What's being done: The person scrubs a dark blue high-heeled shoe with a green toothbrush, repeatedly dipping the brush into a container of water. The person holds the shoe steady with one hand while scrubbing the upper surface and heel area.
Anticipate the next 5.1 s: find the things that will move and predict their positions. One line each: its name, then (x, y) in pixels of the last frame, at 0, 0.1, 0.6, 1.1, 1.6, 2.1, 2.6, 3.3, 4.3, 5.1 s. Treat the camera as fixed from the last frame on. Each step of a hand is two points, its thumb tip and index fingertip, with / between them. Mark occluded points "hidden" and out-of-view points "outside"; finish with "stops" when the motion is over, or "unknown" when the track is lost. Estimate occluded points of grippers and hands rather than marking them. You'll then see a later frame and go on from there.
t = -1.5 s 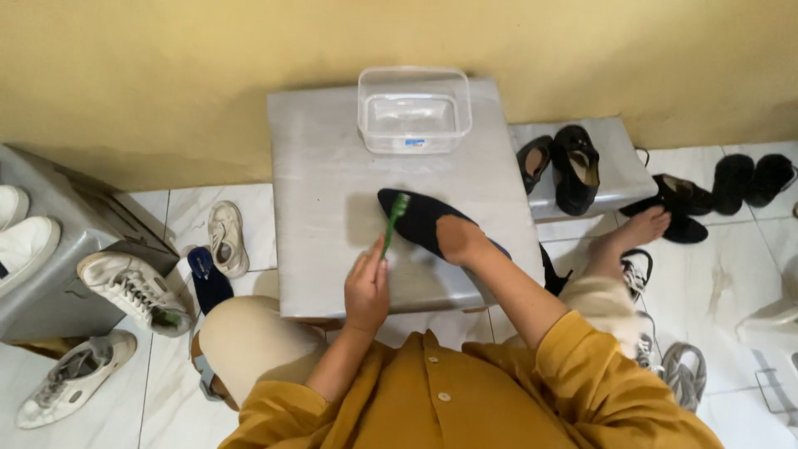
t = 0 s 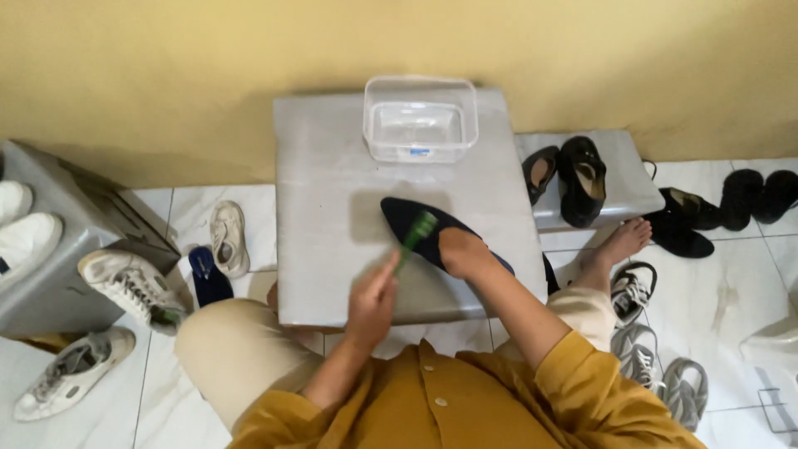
green toothbrush: (411, 241) (382, 238) (376, 231) (367, 229) (377, 216) (384, 213) (393, 218) (426, 254) (433, 252) (390, 244)
left hand: (392, 285)/(398, 262) (377, 273)/(380, 247) (373, 272)/(373, 245) (361, 265)/(364, 247) (366, 246)/(373, 228) (368, 230)/(379, 220) (378, 245)/(386, 225) (397, 289)/(410, 270) (402, 281)/(414, 260) (386, 281)/(387, 259)

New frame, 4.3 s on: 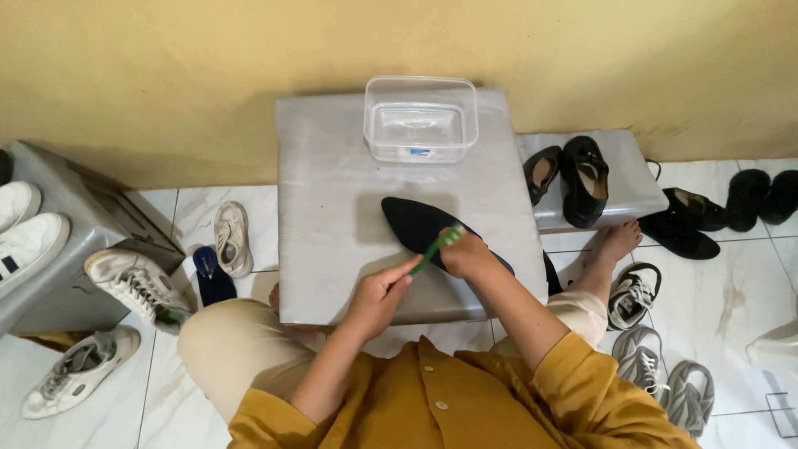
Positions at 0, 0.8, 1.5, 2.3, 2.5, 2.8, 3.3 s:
green toothbrush: (433, 249) (391, 241) (396, 240) (390, 233) (432, 270) (411, 239) (376, 234)
left hand: (402, 278)/(414, 258) (387, 278)/(387, 257) (398, 284)/(396, 261) (389, 279)/(394, 255) (397, 293)/(408, 274) (389, 275)/(396, 262) (365, 268)/(370, 245)
right hand: (444, 253)/(446, 255) (441, 252)/(437, 242) (443, 247)/(442, 249) (446, 252)/(444, 249) (444, 255)/(445, 252) (444, 253)/(442, 253) (425, 243)/(423, 234)

